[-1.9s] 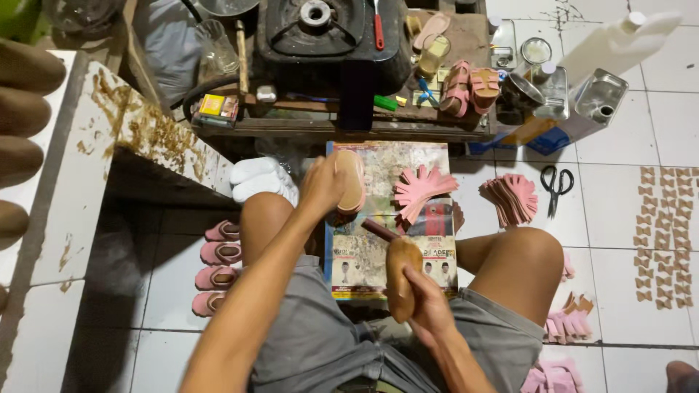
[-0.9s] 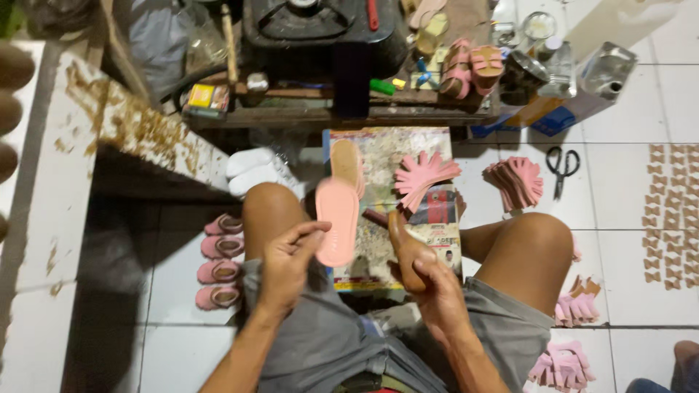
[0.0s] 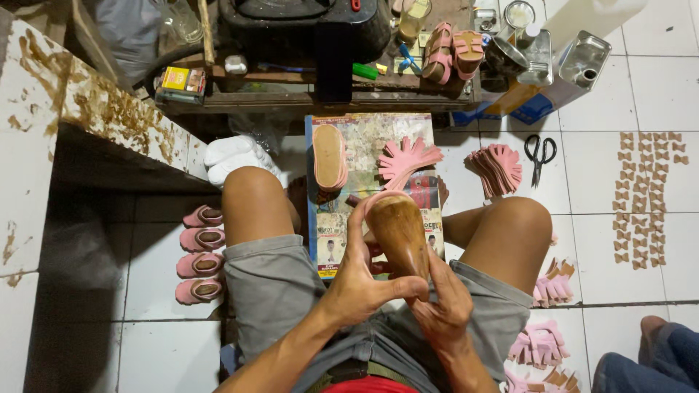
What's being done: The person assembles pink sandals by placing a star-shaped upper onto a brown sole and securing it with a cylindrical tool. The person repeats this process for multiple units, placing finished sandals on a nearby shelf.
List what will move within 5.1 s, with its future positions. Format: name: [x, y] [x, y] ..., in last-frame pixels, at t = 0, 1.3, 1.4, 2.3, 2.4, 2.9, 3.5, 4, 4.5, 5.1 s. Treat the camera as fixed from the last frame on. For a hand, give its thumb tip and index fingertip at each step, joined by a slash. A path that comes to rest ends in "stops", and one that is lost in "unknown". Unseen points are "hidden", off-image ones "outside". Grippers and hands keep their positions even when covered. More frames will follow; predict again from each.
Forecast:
wooden shoe last: [401, 240] [409, 294] [415, 281] [405, 168] [408, 175] [418, 236] [398, 298] [390, 359] outside outside
pink insole: [379, 200] [394, 264] [402, 252] [400, 221] [400, 217] [398, 191] hidden hidden hidden hidden
pink star-shaped upper: [407, 162] [394, 171] [390, 170] [473, 147] [467, 171] [474, 229] [389, 254] [390, 320] [376, 363] [375, 380]
left hand: [420, 288]/[376, 196] [418, 326]/[408, 257] [427, 313]/[417, 246] [413, 181]/[389, 138] [420, 210]/[388, 143] [436, 293]/[399, 188] [414, 322]/[413, 246] outside/[406, 357] outside/[417, 330] outside/[367, 370]
right hand: [406, 281]/[431, 248] [402, 185]/[404, 177] [395, 193]/[402, 178] [476, 177]/[467, 158] [450, 221]/[456, 188] [425, 274]/[451, 250] [423, 281]/[421, 260] [402, 328]/[394, 292] [389, 378]/[380, 344] outside/[373, 365]

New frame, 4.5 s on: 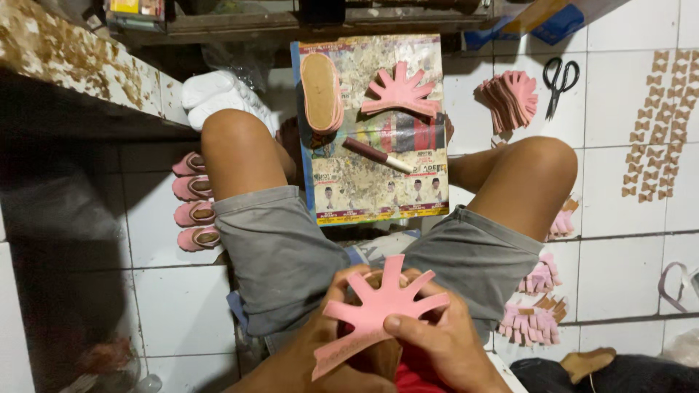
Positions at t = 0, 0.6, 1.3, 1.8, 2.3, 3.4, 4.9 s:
wooden shoe last: [380, 356] [378, 377] [376, 380] [378, 381] [376, 385] outside outside
pink star-shaped upper: [379, 309] [379, 323] [379, 323] [378, 324] [377, 328] [335, 350] [377, 346]
left hand: [409, 381]/[422, 276] [372, 352]/[369, 312] [374, 349]/[372, 306] [371, 348]/[370, 309] [370, 353]/[367, 315] [328, 374]/[325, 311] [360, 377]/[374, 322]
right hand: [392, 320]/[382, 286] [387, 343]/[376, 305] [388, 343]/[374, 303] [388, 345]/[375, 305] [389, 351]/[374, 309] [383, 355]/[370, 352] [390, 363]/[364, 319]

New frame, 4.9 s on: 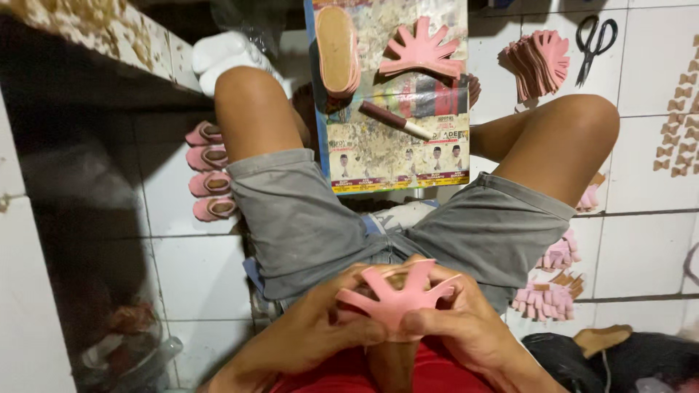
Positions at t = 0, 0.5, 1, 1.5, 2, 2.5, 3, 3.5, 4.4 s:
wooden shoe last: [391, 356] [415, 348] [381, 297] [401, 323] [385, 295] [382, 310] [416, 351] [431, 381] [383, 349]
pink insole: hidden [391, 327] [382, 318] [373, 310] [379, 315] [386, 320] [392, 325] [417, 371] hidden
pink star-shaped upper: [398, 306] [442, 307] [387, 247] [418, 277] [389, 245] [397, 263] [446, 310] [429, 309] [391, 307]
left hand: [380, 335]/[393, 283] [392, 309]/[394, 307] [355, 256]/[374, 243] [376, 275]/[382, 276] [357, 254]/[379, 241] [357, 269]/[377, 258] [399, 296]/[404, 304] [403, 387]/[439, 365] [384, 306]/[381, 275]
right hand: [411, 322]/[383, 280] [465, 317]/[433, 276] [407, 253]/[384, 217] [441, 271]/[405, 243] [401, 250]/[382, 219] [422, 271]/[395, 240] [475, 315]/[444, 288] [497, 389]/[463, 386] [412, 268]/[419, 261]

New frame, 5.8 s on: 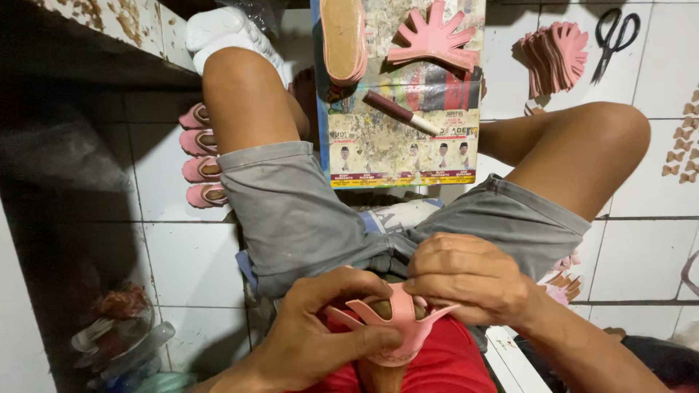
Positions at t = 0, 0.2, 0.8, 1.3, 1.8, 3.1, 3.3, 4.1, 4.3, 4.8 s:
wooden shoe last: [383, 371] [387, 369] [384, 349] [367, 364] [367, 372] [376, 372] [378, 380] [400, 365] [418, 364] [430, 356]
pink insole: hidden hidden [380, 326] [364, 294] [366, 302] hidden hidden hidden [416, 300] [412, 338]
pink star-shaped upper: [395, 331] [402, 344] [401, 353] [360, 331] [361, 339] [381, 333] [387, 348] [420, 318] [429, 329] [431, 357]
left hand: [389, 341]/[384, 300] [390, 360]/[387, 313] [387, 372]/[382, 321] [339, 335]/[340, 293] [343, 345]/[343, 297] [373, 337]/[378, 298] [378, 354]/[380, 307] [410, 340]/[393, 299] [388, 336]/[391, 321] [390, 335]/[465, 277]
right hand: [419, 304]/[412, 282] [431, 324]/[413, 304] [432, 346]/[403, 316] [396, 297]/[390, 296] [394, 307]/[390, 302] [409, 284]/[408, 296] [411, 306]/[411, 316] [434, 350]/[423, 279] [446, 344]/[433, 287] [464, 372]/[432, 308]

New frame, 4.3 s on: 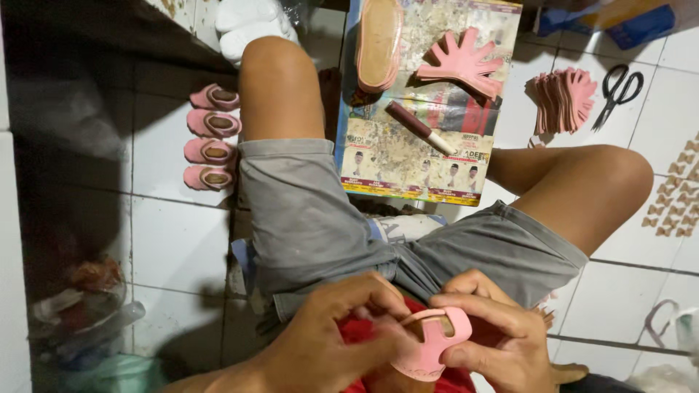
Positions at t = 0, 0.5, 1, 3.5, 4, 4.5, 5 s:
wooden shoe last: [406, 378] [419, 370] [387, 373] hidden [394, 158] stops
pink insole: [426, 314] [419, 351] hidden hidden hidden hidden hidden
pink star-shaped upper: [429, 344] [430, 372] [410, 341] hidden [418, 151] stops
pink heel strap: hidden hidden hidden [589, 244] [555, 240] [544, 229] [474, 234]
left hand: [400, 347]/[403, 332] [403, 346]/[475, 298] [404, 328]/[394, 324] unknown
right hand: [447, 361]/[439, 303] [465, 391]/[442, 324] [427, 361]/[447, 249] [570, 230]/[584, 237] [587, 260]/[577, 255] [603, 273]/[583, 252] [513, 284]/[515, 264]

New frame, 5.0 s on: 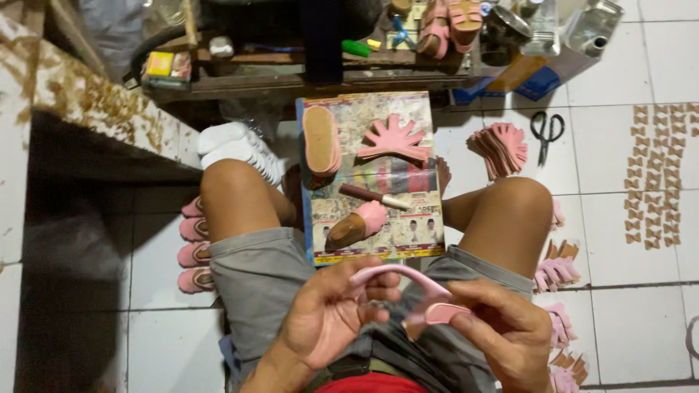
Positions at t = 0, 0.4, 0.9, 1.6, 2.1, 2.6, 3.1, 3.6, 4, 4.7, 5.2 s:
wooden shoe last: [353, 226] [353, 226] [353, 226] [361, 223] [401, 227] [397, 248] [392, 253] [378, 265] [368, 261] [369, 247] [405, 210]
pink star-shaped upper: [371, 216] [371, 216] [371, 216] [375, 215] [379, 206] [372, 232] [364, 239] [352, 250] [342, 246] [352, 231] [407, 186]
pink heel strap: [410, 282] [385, 280] [387, 282] [474, 259] [417, 248] [414, 252] [408, 263] [397, 268] [388, 259] [395, 258] [409, 241]
left hand: [358, 272]/[382, 263] [377, 289]/[382, 256] [386, 292]/[387, 261] [371, 228]/[373, 194] [384, 211]/[385, 197] [403, 275]/[397, 229] [392, 256]/[391, 239] [386, 289]/[379, 252] [363, 267]/[367, 247] [382, 273]/[368, 240] [399, 252]/[379, 241]
right hand: [460, 322]/[455, 303] [419, 305]/[449, 242] [412, 292]/[441, 238] [476, 291]/[481, 284] [420, 278]/[434, 266] [409, 292]/[429, 258] [408, 285]/[422, 251] [396, 310]/[414, 275] [383, 300]/[397, 261] [407, 273]/[414, 254] [435, 254]/[426, 237]

